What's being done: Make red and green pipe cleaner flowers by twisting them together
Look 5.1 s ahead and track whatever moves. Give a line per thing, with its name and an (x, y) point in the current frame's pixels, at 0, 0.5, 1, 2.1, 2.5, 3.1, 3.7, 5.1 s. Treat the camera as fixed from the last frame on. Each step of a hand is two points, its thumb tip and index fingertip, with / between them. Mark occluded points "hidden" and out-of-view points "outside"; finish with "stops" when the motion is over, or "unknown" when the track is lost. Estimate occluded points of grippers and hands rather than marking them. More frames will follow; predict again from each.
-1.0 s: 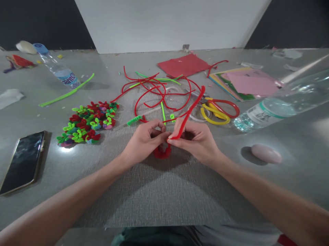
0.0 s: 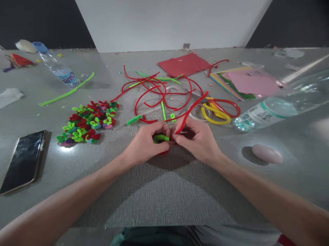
red and green pipe cleaner flower with long red stem: (163, 140) (160, 137) (161, 132) (160, 135) (162, 134) (161, 134) (161, 135) (157, 131)
left hand: (170, 144)/(168, 140) (164, 141)/(165, 139) (169, 138)/(169, 135) (165, 137)/(169, 138) (168, 133)/(169, 131) (169, 133)/(166, 133) (169, 134)/(166, 133) (167, 137)/(166, 135)
right hand: (174, 136)/(177, 137) (175, 132)/(177, 134) (180, 126)/(184, 128) (176, 123)/(181, 140) (172, 132)/(176, 135) (170, 136)/(177, 134) (170, 136)/(177, 135) (174, 130)/(174, 130)

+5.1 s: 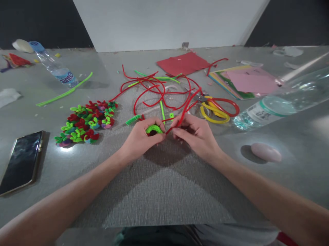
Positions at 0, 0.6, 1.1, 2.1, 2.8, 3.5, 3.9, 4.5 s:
red and green pipe cleaner flower with long red stem: (155, 131) (157, 133) (156, 126) (169, 132) stops
left hand: (165, 136)/(164, 134) (167, 140)/(166, 137) (166, 130)/(163, 131) (170, 137)/(170, 130) (173, 135)/(167, 128) (169, 134)/(166, 124) (172, 139)/(170, 127) (168, 136)/(171, 133)
right hand: (172, 130)/(173, 129) (172, 128)/(174, 124) (187, 114)/(195, 110) (170, 131)/(171, 127) (171, 134)/(171, 129) (172, 135)/(173, 127) (170, 132)/(173, 125) (172, 129)/(176, 125)

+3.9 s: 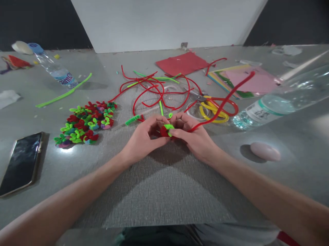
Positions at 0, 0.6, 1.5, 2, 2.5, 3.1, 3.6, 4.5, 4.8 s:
red and green pipe cleaner flower with long red stem: (167, 131) (169, 131) (170, 131) (170, 130) (171, 134) stops
left hand: (171, 139)/(169, 127) (167, 136)/(170, 133) (167, 131)/(164, 134) (170, 130)/(167, 137) (171, 132)/(169, 138) (170, 133)/(168, 140) (171, 135)/(169, 140) (173, 135)/(169, 142) (173, 134)/(168, 139)
right hand: (169, 132)/(172, 125) (171, 130)/(175, 125) (171, 131)/(169, 126) (169, 132)/(172, 134) (171, 133)/(172, 139) (172, 131)/(174, 138) (172, 134)/(173, 138) (175, 133)/(173, 131) (172, 130)/(169, 126)

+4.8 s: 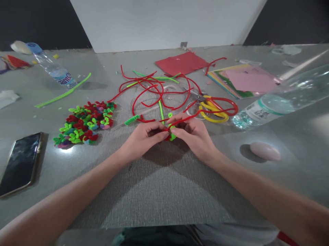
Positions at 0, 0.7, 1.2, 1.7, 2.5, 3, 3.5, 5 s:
red and green pipe cleaner flower with long red stem: (170, 133) (169, 135) (167, 128) (166, 127) (166, 129) (164, 127) (163, 126) (163, 130)
left hand: (172, 134)/(168, 139) (169, 130)/(166, 139) (170, 136)/(167, 130) (168, 133)/(164, 129) (166, 136)/(165, 128) (163, 133)/(162, 123) (164, 134)/(163, 123) (164, 139)/(165, 127)
right hand: (171, 130)/(169, 126) (169, 129)/(168, 131) (167, 130)/(169, 121) (167, 136)/(169, 117) (168, 140)/(169, 118) (167, 134)/(175, 125) (172, 133)/(170, 137) (172, 138)/(172, 142)

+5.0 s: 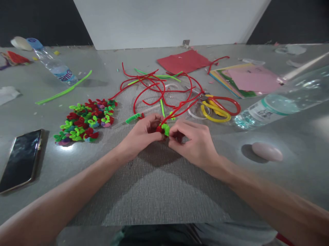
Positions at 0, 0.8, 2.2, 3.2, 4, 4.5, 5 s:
left hand: (165, 138)/(166, 126) (168, 140)/(165, 127) (172, 136)/(168, 120) (169, 132)/(168, 118) (170, 129)/(164, 120) (170, 131)/(165, 122) (169, 127)/(163, 120)
right hand: (173, 137)/(174, 141) (167, 134)/(168, 135) (170, 125)/(171, 133) (171, 123)/(170, 131) (170, 127)/(170, 127) (170, 127)/(170, 126) (171, 123)/(172, 122)

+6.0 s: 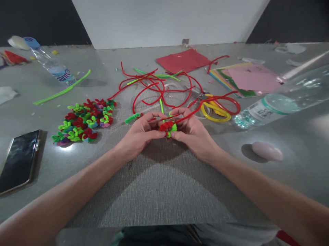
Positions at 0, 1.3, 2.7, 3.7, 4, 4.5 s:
red and green pipe cleaner flower with long red stem: (168, 128) (168, 129) (168, 127) (165, 133) stops
left hand: (168, 134)/(166, 120) (166, 137)/(165, 124) (169, 133)/(165, 123) (161, 135)/(162, 132) (162, 136)/(162, 138) (161, 136)/(161, 135)
right hand: (169, 135)/(172, 117) (167, 138)/(170, 120) (166, 131)/(171, 120) (162, 135)/(168, 130) (162, 133)/(167, 133) (166, 131)/(168, 129)

